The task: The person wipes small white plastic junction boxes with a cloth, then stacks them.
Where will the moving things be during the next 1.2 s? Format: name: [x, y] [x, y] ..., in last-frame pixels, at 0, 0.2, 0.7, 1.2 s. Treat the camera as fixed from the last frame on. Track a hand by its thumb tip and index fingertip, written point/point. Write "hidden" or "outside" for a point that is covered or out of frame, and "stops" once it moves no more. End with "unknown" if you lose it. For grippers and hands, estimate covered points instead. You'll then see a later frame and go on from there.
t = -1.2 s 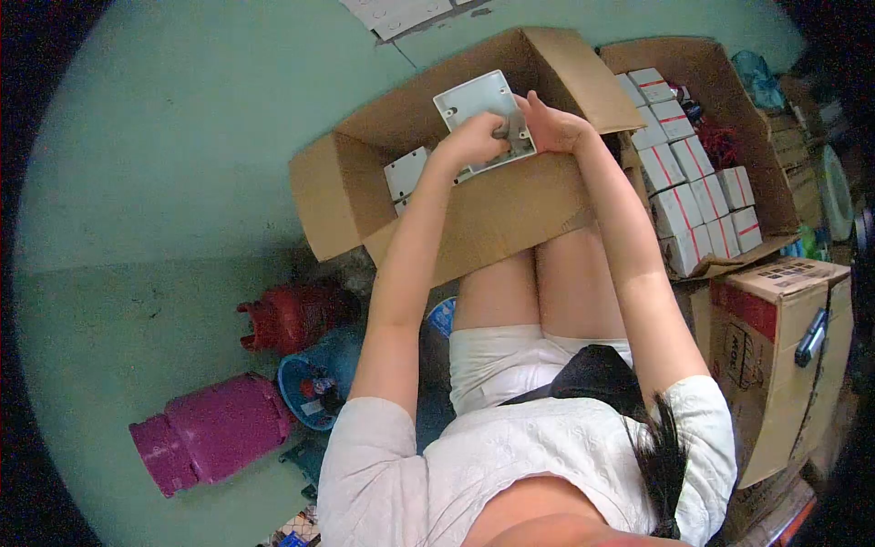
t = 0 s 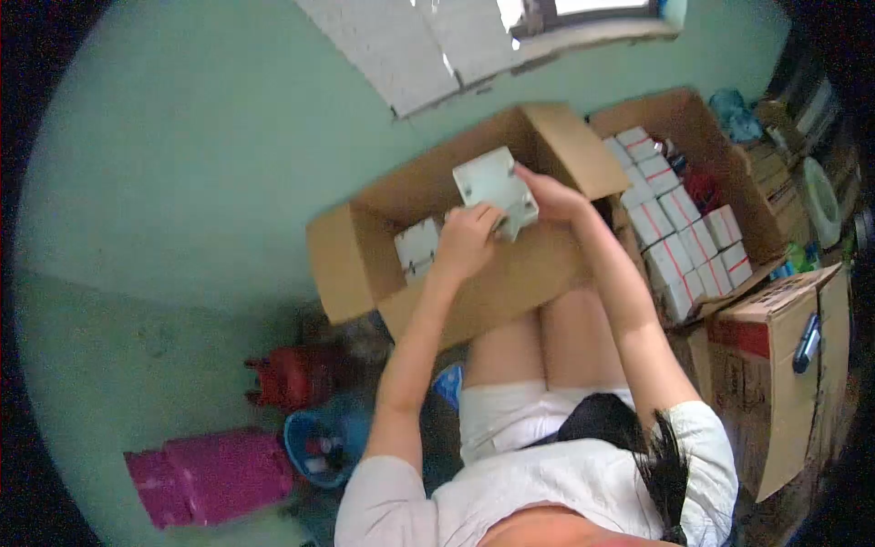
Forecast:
white plastic junction box: [495, 187] [502, 178] [551, 12] [549, 36]
pale green cloth: [507, 222] [446, 211] [455, 211] [462, 211]
left hand: [488, 233]/[500, 215] [439, 227]/[428, 205] [453, 226]/[444, 212] [460, 225]/[453, 209]
right hand: [515, 167]/[497, 189] [524, 153]/[512, 167] [560, 27]/[567, 13] [565, 51]/[551, 36]

